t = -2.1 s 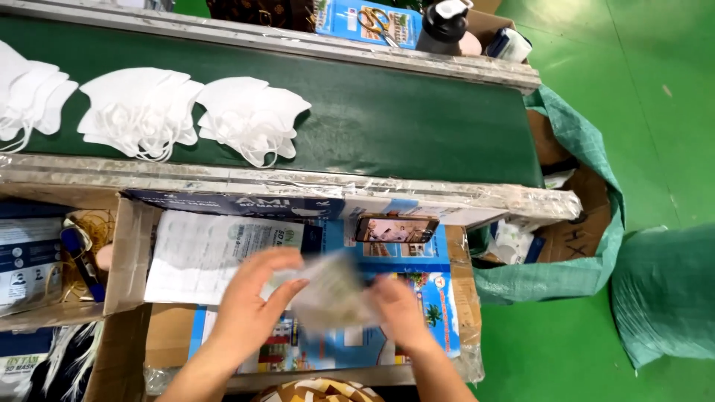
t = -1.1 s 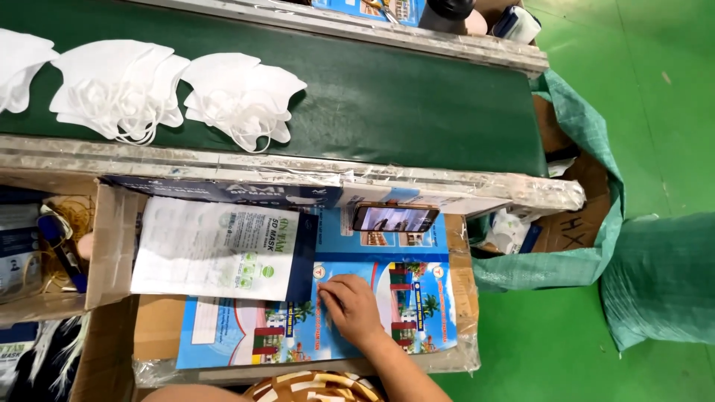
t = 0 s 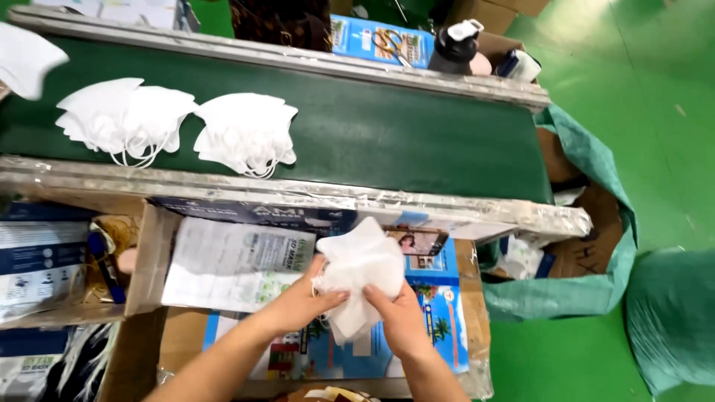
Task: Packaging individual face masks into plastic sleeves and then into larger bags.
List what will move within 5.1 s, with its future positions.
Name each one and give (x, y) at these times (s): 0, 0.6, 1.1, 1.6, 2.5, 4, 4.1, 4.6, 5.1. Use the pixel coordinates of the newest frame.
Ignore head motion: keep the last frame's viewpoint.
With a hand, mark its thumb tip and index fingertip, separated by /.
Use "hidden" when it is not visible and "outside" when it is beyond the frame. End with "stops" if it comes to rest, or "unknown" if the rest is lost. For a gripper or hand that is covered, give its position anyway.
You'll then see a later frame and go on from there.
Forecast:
stack of white face masks: (360, 274) (351, 304) (357, 292) (352, 299) (488, 358) (358, 305) (358, 304) (349, 316) hidden
white and navy mask pouch: (244, 266) (244, 266) (244, 266) (244, 266) (252, 264) (293, 291) (298, 293) (310, 331) (324, 345)
left hand: (339, 292)/(343, 262) (334, 319)/(346, 275) (340, 310)/(350, 267) (334, 322)/(340, 267) (314, 286)/(311, 258) (331, 309)/(324, 310) (331, 306)/(328, 305) (322, 290)/(319, 289) (334, 312)/(331, 303)
right hand: (376, 288)/(371, 265) (357, 319)/(363, 289) (349, 311)/(352, 287) (343, 320)/(355, 284) (414, 361)/(395, 345) (337, 313)/(333, 304) (335, 321)/(330, 315) (339, 345)/(335, 337) (342, 321)/(345, 306)

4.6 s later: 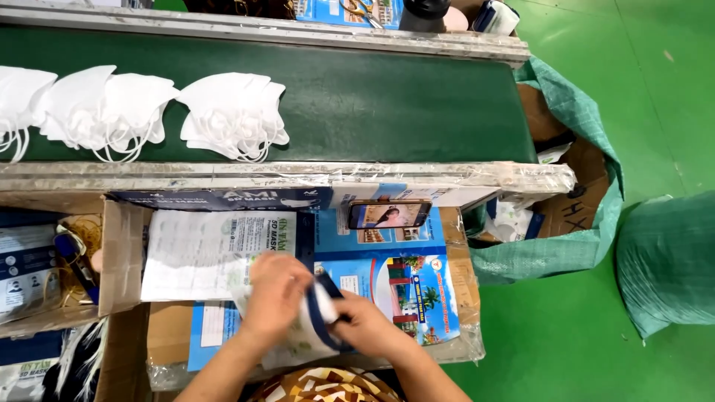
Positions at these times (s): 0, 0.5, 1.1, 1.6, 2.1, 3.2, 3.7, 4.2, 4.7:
stack of white face masks: (235, 114) (235, 114) (235, 114) (342, 129) (348, 106) (345, 287) (435, 335) (329, 272) (312, 300)
white and navy mask pouch: (293, 318) (306, 333) (318, 325) (504, 140) hidden hidden hidden hidden hidden
white and navy mask pouch: (223, 254) (223, 254) (223, 254) (223, 254) (223, 254) (223, 254) (223, 254) (163, 241) (137, 256)
left hand: (307, 275)/(304, 274) (320, 297)/(317, 288) (321, 296)/(320, 290) (360, 161)/(335, 117) (346, 120)/(346, 98) (328, 299)/(339, 255) (298, 280)/(287, 246) (272, 281)/(268, 256) (269, 269)/(264, 265)
right hand: (329, 328)/(325, 319) (330, 304)/(331, 289) (340, 304)/(344, 302) (427, 257)/(421, 239) (360, 297)/(358, 287) (336, 303)/(348, 262) (404, 302)/(392, 293) (345, 291)/(346, 268) (337, 319)/(323, 298)

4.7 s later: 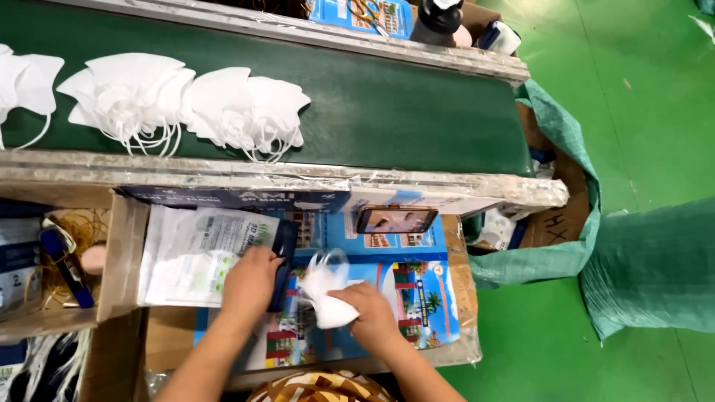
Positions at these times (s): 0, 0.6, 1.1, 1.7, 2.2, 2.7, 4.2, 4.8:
stack of white face masks: (328, 298) (329, 300) (351, 288) (338, 295) hidden hidden hidden hidden
stack of white face masks: (246, 111) (246, 111) (246, 111) (246, 111) (246, 111) (246, 111) (373, 284) (426, 300)
white and navy mask pouch: (221, 257) (273, 270) (309, 274) (332, 327) (350, 320) (408, 224) (554, 145) (554, 145)
white and navy mask pouch: hidden (348, 267) (348, 267) (348, 267) (348, 267) (348, 267) (348, 267) (310, 258)
left hand: (274, 266)/(269, 262) (324, 300)/(316, 284) (333, 305)/(323, 304) (316, 281)/(312, 280) (331, 294)/(327, 285) (321, 224)/(311, 200) (346, 294)/(359, 259) (321, 283)/(321, 258)
right hand: (345, 316)/(332, 295) (335, 305)/(336, 288) (339, 286)/(343, 282) (342, 319)/(332, 305) (347, 302)/(348, 288) (422, 258)/(406, 255) (353, 310)/(363, 273) (421, 307)/(413, 298)

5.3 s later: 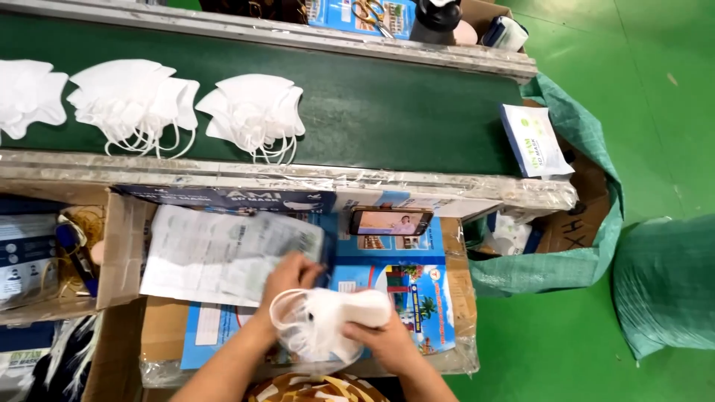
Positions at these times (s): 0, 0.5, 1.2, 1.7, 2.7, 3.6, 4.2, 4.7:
stack of white face masks: (335, 319) (351, 289) hidden hidden hidden hidden hidden hidden
stack of white face masks: (252, 113) (252, 113) (252, 113) (252, 113) (343, 264) (405, 349) (354, 282) (351, 287)
white and navy mask pouch: (279, 255) (290, 289) (311, 320) (319, 319) (472, 97) hidden hidden hidden
white and navy mask pouch: (199, 254) (199, 254) (199, 254) (199, 254) (199, 254) (229, 251) (240, 254) (294, 260)
left hand: (323, 276)/(312, 271) (331, 294)/(324, 286) (314, 276)/(313, 278) (321, 270)/(323, 267) (312, 276)/(300, 222) (308, 271)/(304, 241) (313, 269)/(310, 260) (317, 291)/(308, 289)
right hand: (345, 324)/(347, 299) (342, 312)/(338, 305) (340, 315)/(339, 298) (366, 291)/(366, 293) (359, 286)/(376, 252) (384, 305)/(373, 294) (363, 306)/(358, 281) (342, 286)/(346, 278)

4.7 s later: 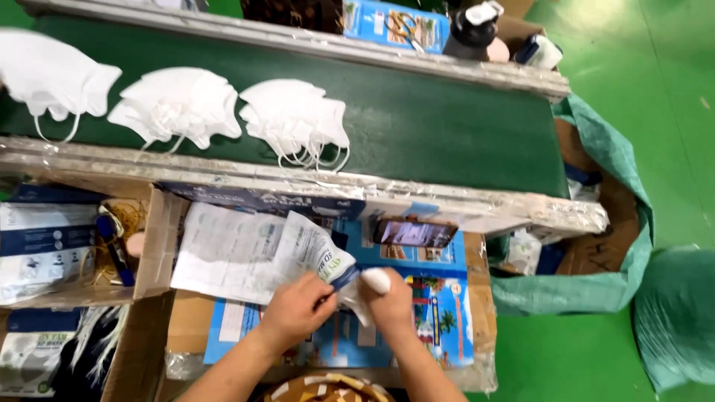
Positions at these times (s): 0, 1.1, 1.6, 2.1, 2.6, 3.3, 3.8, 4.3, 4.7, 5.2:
stack of white face masks: (294, 118) (294, 118) (294, 118) (294, 118) (317, 111) (366, 299) (362, 291) (362, 299) (370, 295) (391, 296)
white and navy mask pouch: (316, 257) (318, 331) (317, 330) (441, 180) (551, 119) (551, 119) (551, 119) hidden hidden hidden
white and navy mask pouch: (231, 254) (231, 254) (231, 254) (231, 254) (231, 254) (231, 254) (231, 254) (231, 254) (231, 254) (262, 251)
left hand: (331, 289)/(323, 287) (338, 297)/(331, 293) (335, 296)/(330, 291) (322, 179)/(304, 149) (308, 135)/(305, 121) (345, 308)/(363, 264) (347, 304)/(362, 252) (349, 312)/(363, 259) (333, 300)/(353, 260) (318, 279)/(319, 256)
right hand: (355, 287)/(359, 278) (344, 307)/(345, 297) (343, 304)/(343, 301) (431, 257)/(416, 259) (393, 285)/(386, 271) (361, 308)/(375, 272) (351, 308)/(364, 272) (355, 304)/(362, 286) (385, 318)/(377, 299) (398, 303)/(400, 286)

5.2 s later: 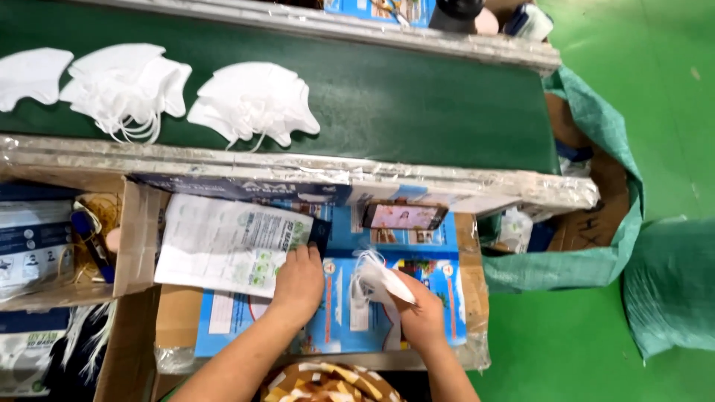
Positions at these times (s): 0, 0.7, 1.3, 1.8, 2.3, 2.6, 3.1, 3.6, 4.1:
stack of white face masks: (382, 285) (334, 282) (335, 282) hidden hidden hidden hidden hidden hidden
stack of white face masks: (254, 103) (254, 103) (254, 103) (254, 103) (254, 103) (254, 103) (244, 91) (347, 256) (345, 274)
white and navy mask pouch: (244, 246) (269, 254) (278, 305) (301, 313) (309, 328) (299, 315) (563, 105) hidden hidden
left hand: (310, 270)/(310, 246) (323, 285)/(317, 277) (320, 267)/(314, 252) (317, 259)/(312, 260) (325, 290)/(324, 279) (312, 261)/(310, 258) (283, 128)/(264, 88) (322, 265)/(316, 224) (325, 285)/(337, 256)
right hand: (392, 290)/(393, 273) (343, 288)/(344, 270) (330, 302)/(326, 289) (336, 309)/(333, 294) (338, 292)/(337, 289) (353, 292)/(354, 290) (375, 276)/(366, 263) (364, 267)/(372, 238) (337, 300)/(382, 245)

